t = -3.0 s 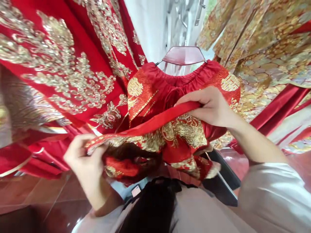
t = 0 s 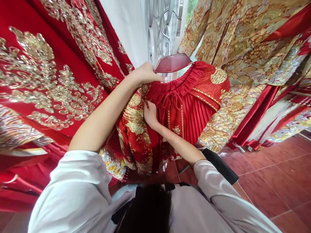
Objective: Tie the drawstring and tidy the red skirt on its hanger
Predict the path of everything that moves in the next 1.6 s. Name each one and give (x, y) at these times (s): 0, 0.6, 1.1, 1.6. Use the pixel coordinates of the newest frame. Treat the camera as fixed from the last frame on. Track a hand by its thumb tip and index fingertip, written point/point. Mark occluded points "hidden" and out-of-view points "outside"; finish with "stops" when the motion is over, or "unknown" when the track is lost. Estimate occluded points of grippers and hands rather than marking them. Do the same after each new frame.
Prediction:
red jacket with gold embroidery: (135, 129) (134, 119) (134, 123) hidden
red pleated skirt: (185, 109) (179, 122) (178, 121) (178, 124)
dark red hanger with metal hook: (173, 63) (170, 64) (168, 65) (166, 64)
left hand: (161, 82)/(154, 79) (162, 76)/(159, 76) (161, 80)/(166, 75) unknown
right hand: (141, 101)/(142, 109) (186, 64)/(197, 75) (190, 63)/(187, 66) (168, 78)/(167, 77)

